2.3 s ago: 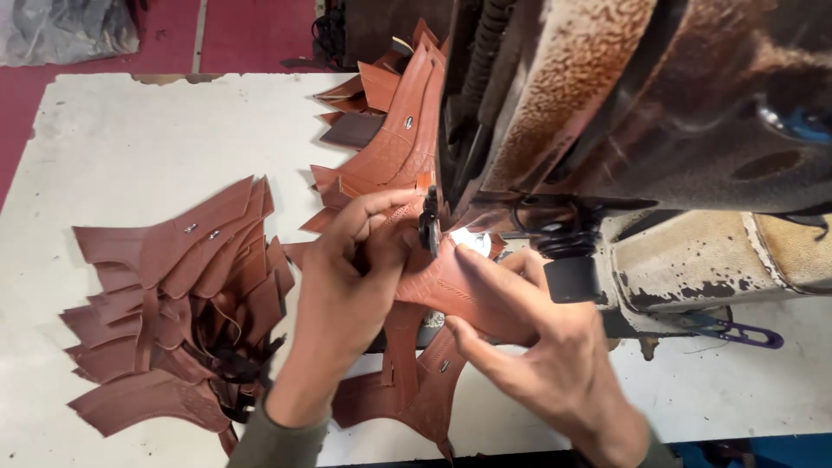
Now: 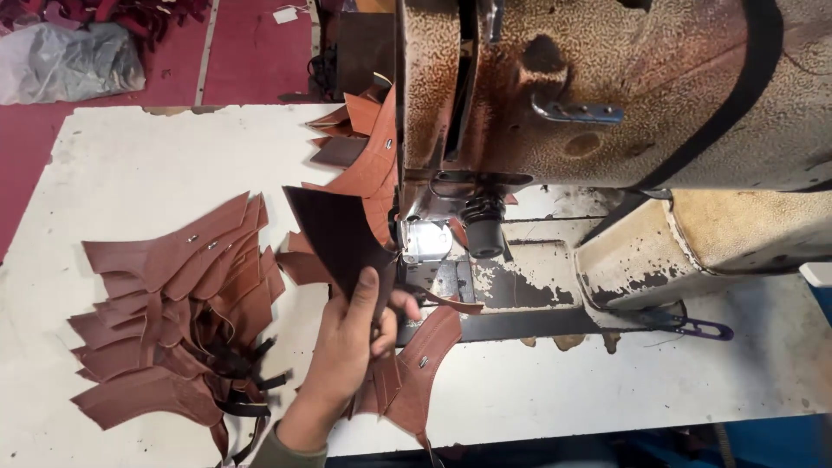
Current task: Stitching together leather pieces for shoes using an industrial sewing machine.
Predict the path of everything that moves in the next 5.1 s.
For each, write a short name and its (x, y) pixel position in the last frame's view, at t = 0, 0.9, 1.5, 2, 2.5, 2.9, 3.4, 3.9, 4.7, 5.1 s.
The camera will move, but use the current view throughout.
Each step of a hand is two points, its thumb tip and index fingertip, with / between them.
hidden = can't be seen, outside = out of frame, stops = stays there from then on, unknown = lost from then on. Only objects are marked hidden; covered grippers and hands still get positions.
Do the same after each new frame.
brown leather shoe upper: (354, 254) (381, 288) (361, 289) (358, 277) (357, 271) (357, 268) (342, 292) (348, 321) (385, 393) (292, 361)
purple thread snips: (695, 329) (609, 382) (490, 363) (349, 341) (343, 340) (339, 340) (334, 340) (284, 419) (356, 421) (293, 415)
left hand: (364, 271)/(413, 322) (459, 388)/(434, 345) (389, 374)/(382, 339) (373, 323)/(368, 296) (387, 310)/(373, 287) (389, 301)/(375, 289) (355, 323)/(343, 300) (299, 396)/(280, 384) (348, 412)/(350, 377) (282, 398)/(281, 362)
right hand: (787, 306)/(795, 303) (629, 375)/(638, 369) (389, 349)/(387, 335) (395, 330)/(389, 321) (391, 323)/(383, 317) (398, 324)/(386, 320) (381, 343)/(370, 332) (379, 358)/(372, 335) (435, 311)/(407, 284) (463, 313)/(439, 299)

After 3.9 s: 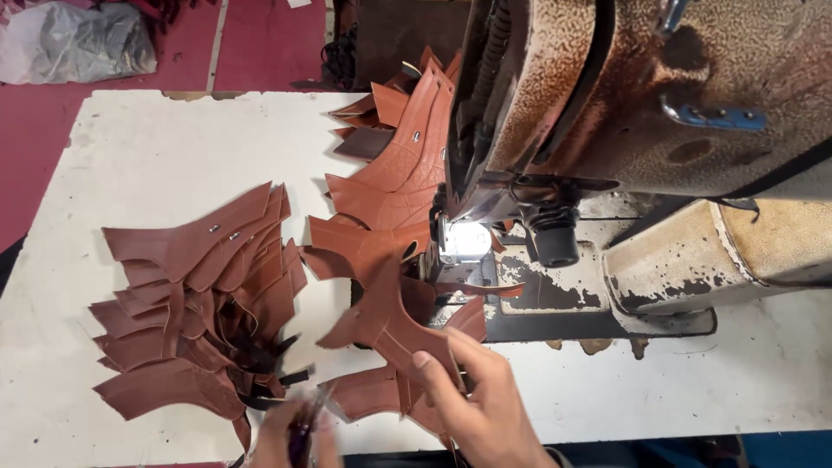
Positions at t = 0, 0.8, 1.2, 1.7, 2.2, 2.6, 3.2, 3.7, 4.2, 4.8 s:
brown leather shoe upper: (390, 325) (422, 401) (322, 364) (315, 367) (406, 356) stops
purple thread snips: (307, 419) (393, 425) (326, 418) (380, 359) (431, 278) (450, 253) (473, 246) (356, 353) (487, 392) (458, 369)
small metal bobbin: hidden hidden hidden hidden (483, 231) (483, 231) (602, 245) (724, 259) (547, 392) (515, 381)
shiny metal bobbin cover plate: (467, 239) (467, 239) (467, 239) (473, 236) (591, 284) (572, 276) hidden hidden hidden hidden
left hand: (321, 395)/(301, 382) (381, 417)/(385, 381) (312, 401)/(312, 364) (359, 386)/(359, 344) (432, 313)/(449, 261) (448, 304)/(467, 243) (455, 297)/(474, 248) (373, 366)/(360, 343) (548, 417)/(552, 380) (510, 400)/(503, 379)
right hand: (422, 365)/(412, 340) (486, 318)/(451, 286) (514, 319)/(486, 303) (490, 236)/(490, 233) (587, 233)/(537, 245) (561, 233)/(532, 245) (498, 236)/(512, 230) (730, 267)/(662, 279) (592, 369)/(549, 393) (602, 354)/(593, 330)

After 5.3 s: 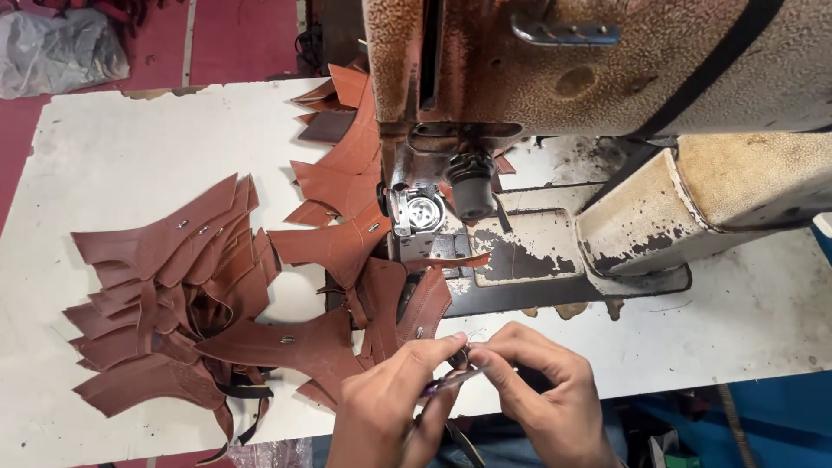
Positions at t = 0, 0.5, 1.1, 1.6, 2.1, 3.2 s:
purple thread snips: (445, 382) (377, 359) (361, 346) (325, 343) (369, 314) (421, 280)
small metal bobbin: (462, 356) (416, 350) (395, 337) (361, 332) (398, 320) hidden
left hand: (448, 383)/(454, 339) (423, 371)/(416, 343) (392, 345)/(390, 321) (369, 344)/(364, 319) (368, 319)/(403, 307) (433, 282)/(434, 259)
right hand: (480, 365)/(466, 362) (594, 324)/(584, 337) (638, 321)/(638, 275) (728, 346)/(742, 358) (618, 322)/(590, 291) (419, 212)/(460, 241)

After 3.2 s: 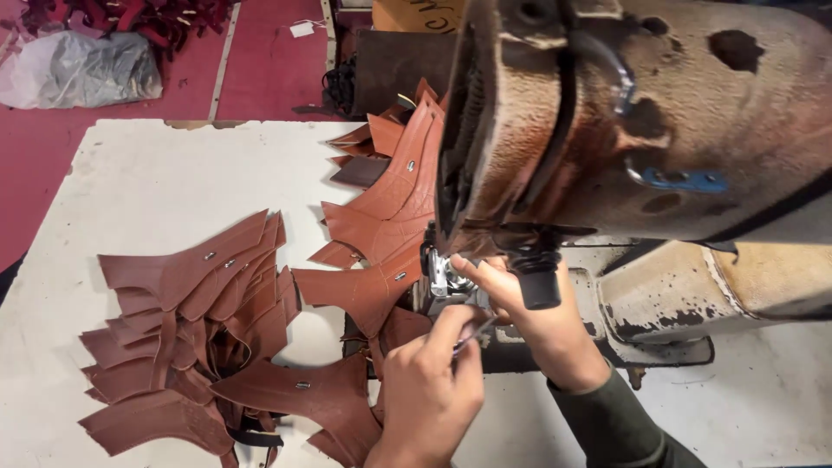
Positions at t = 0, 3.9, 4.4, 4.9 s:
purple thread snips: (468, 334) (635, 359) stops
right hand: (469, 264)/(509, 298) (489, 286)/(483, 282) (471, 387)/(459, 364) (492, 452)/(469, 443)

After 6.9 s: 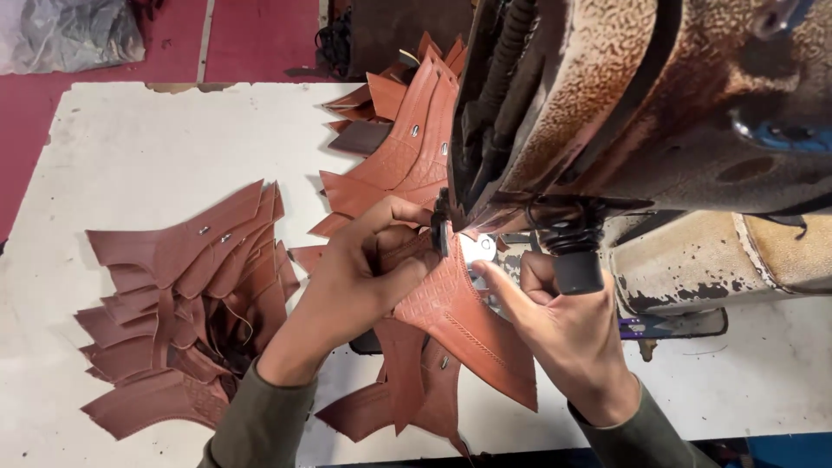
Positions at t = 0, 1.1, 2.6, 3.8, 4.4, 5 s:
brown leather shoe upper: (439, 299) (438, 302) (429, 299) (447, 242) (442, 254) (434, 243)
left hand: (423, 263)/(431, 224) (421, 264)/(428, 222) (419, 272)/(433, 242) (427, 200)/(431, 168) (416, 264)/(431, 230) (427, 256)/(435, 233)
right hand: (490, 274)/(521, 276) (496, 273)/(478, 245) (490, 290)/(497, 249) (460, 305)/(476, 245) (518, 260)/(523, 242) (511, 287)/(481, 226)

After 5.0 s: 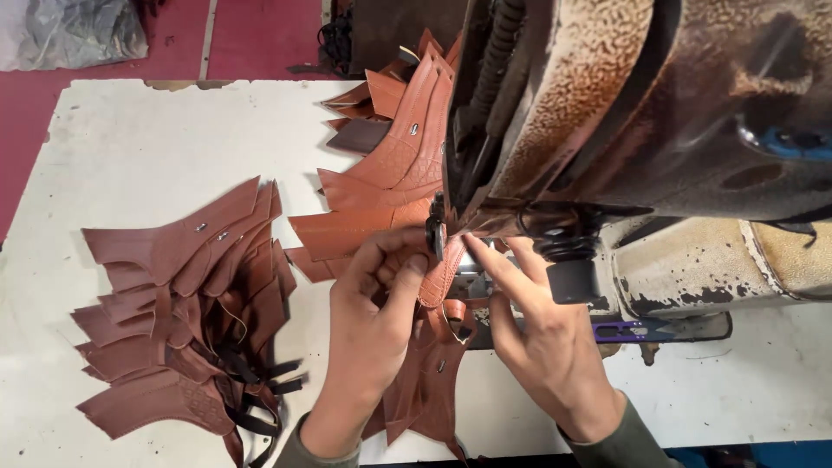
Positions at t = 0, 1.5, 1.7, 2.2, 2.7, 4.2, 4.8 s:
brown leather shoe upper: (422, 254) (392, 279) (392, 279) (392, 279) (392, 279) hidden hidden
brown leather shoe upper: (432, 390) (432, 390) (431, 382) (399, 352) (406, 249) (371, 274) (402, 314)
brown leather shoe upper: hidden (340, 124) (329, 143) (329, 143) (329, 143) hidden hidden
left hand: (419, 263)/(428, 239) (296, 152)/(280, 146) (427, 385)/(392, 374) (420, 373)/(393, 341) (433, 231)/(440, 206) (395, 277)/(415, 256) (394, 278)/(377, 230)
right hand: (507, 296)/(475, 233) (773, 344)/(758, 321) (595, 387)/(589, 368) (481, 371)/(491, 344) (444, 320)/(489, 244) (506, 298)/(443, 243) (465, 345)/(459, 297)

